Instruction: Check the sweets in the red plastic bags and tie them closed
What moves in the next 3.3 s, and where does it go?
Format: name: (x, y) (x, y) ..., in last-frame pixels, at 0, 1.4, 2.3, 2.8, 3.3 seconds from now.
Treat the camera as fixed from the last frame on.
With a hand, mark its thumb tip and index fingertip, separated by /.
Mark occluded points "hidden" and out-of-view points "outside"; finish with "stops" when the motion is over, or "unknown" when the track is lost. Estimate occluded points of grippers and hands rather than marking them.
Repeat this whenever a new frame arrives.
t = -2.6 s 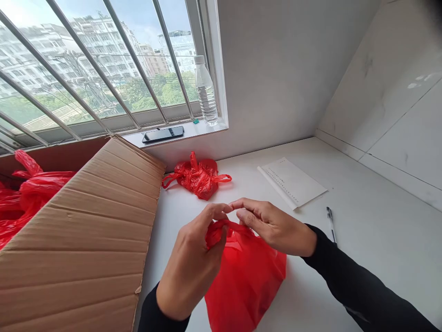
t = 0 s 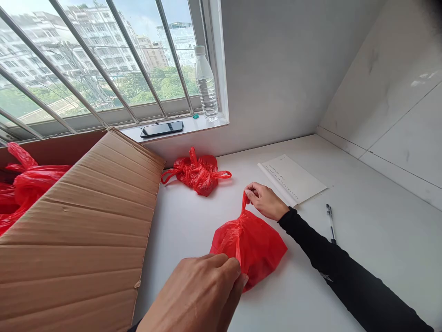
red plastic bag of sweets: (247, 247) (246, 245) (256, 266) (253, 277) (253, 286)
left hand: (229, 279)/(225, 309) (229, 253)/(222, 251) (229, 264)/(229, 255) (226, 295)/(227, 322) (232, 315)/(229, 304)
right hand: (246, 192)/(245, 196) (250, 185)/(250, 183) (255, 199)/(255, 208) (259, 208)/(259, 219) (256, 208)/(258, 219)

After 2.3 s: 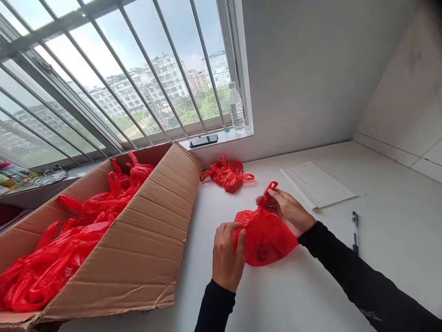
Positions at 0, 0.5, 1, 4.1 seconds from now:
red plastic bag of sweets: (264, 236) (260, 242) (260, 247) hidden
left hand: (244, 231)/(246, 228) (241, 252)/(240, 270) (243, 260)/(243, 256) (166, 230)/(176, 219)
right hand: (266, 189)/(267, 195) (267, 193)/(268, 202) (267, 195)/(269, 204) (263, 214)/(263, 216)

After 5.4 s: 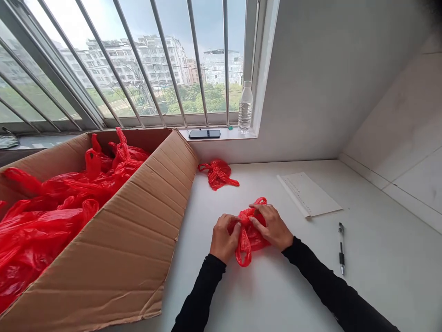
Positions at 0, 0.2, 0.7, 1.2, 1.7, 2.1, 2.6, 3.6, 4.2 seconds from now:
red plastic bag of sweets: (251, 231) (256, 224) (258, 202) (258, 188) (254, 185) (257, 191) (260, 192) (265, 196) (267, 195)
left hand: (241, 221)/(240, 220) (231, 211)/(230, 210) (238, 185)/(238, 186) (236, 181)/(236, 184) (239, 183)/(237, 186) (232, 181)/(235, 178) (252, 197)/(249, 187) (248, 198)/(245, 205) (246, 202)/(247, 206)
right hand: (252, 217)/(249, 209) (272, 210)/(268, 209) (269, 189)/(270, 195) (279, 186)/(279, 192) (259, 200)/(251, 193) (274, 216)/(275, 227) (262, 228)/(259, 234) (265, 215)/(265, 216) (267, 221)/(265, 216)

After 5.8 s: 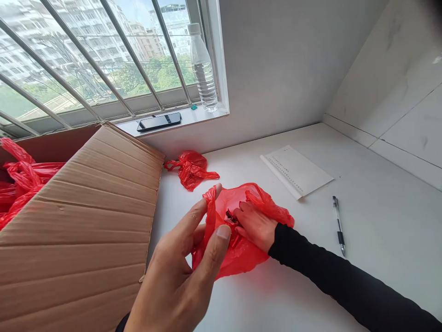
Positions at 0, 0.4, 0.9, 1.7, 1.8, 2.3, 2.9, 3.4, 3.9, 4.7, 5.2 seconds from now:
left hand: (228, 227)/(219, 199) (225, 222)/(215, 193) (224, 227)/(211, 189) (221, 225)/(214, 193) (221, 224)/(214, 192) (224, 220)/(214, 193) (232, 233)/(227, 207) (226, 233)/(223, 202) (227, 231)/(223, 201) (218, 228)/(214, 198) (221, 228)/(216, 197)
right hand: (237, 227)/(237, 221) (244, 230)/(247, 229) (243, 218)/(243, 220) (243, 225)/(245, 224) (244, 226)/(244, 223) (252, 210)/(244, 214) (241, 242)/(246, 236) (241, 241)/(236, 230) (246, 223)/(244, 223) (258, 249)/(261, 255) (258, 234)/(258, 233)

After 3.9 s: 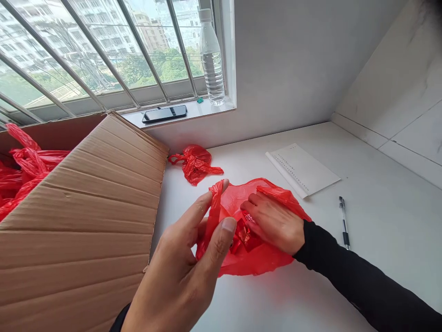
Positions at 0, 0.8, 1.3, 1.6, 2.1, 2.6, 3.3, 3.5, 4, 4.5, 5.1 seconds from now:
left hand: (236, 224)/(232, 194) (227, 221)/(222, 190) (230, 221)/(224, 190) (236, 227)/(234, 201) (235, 227)/(234, 200) (233, 222)/(228, 193) (234, 222)/(233, 203) stops
right hand: (250, 219)/(248, 218) (262, 245)/(264, 251) (262, 230)/(262, 230) (253, 220)/(258, 227) (259, 231)/(259, 238) (264, 226)/(267, 221) (258, 239)/(252, 222) (271, 230)/(269, 222) (266, 214)/(266, 215) (270, 226)/(270, 218) (271, 240)/(269, 236)

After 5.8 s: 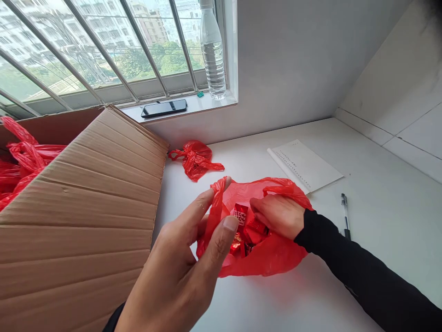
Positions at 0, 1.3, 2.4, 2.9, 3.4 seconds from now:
left hand: (235, 219)/(237, 209) (236, 224)/(231, 191) (237, 226)/(236, 198) (239, 223)/(239, 212) (239, 221)/(237, 200)
right hand: (260, 212)/(259, 214) (257, 220)/(260, 221) (259, 221)/(253, 220) (261, 213)/(258, 209) (266, 198)/(265, 199)

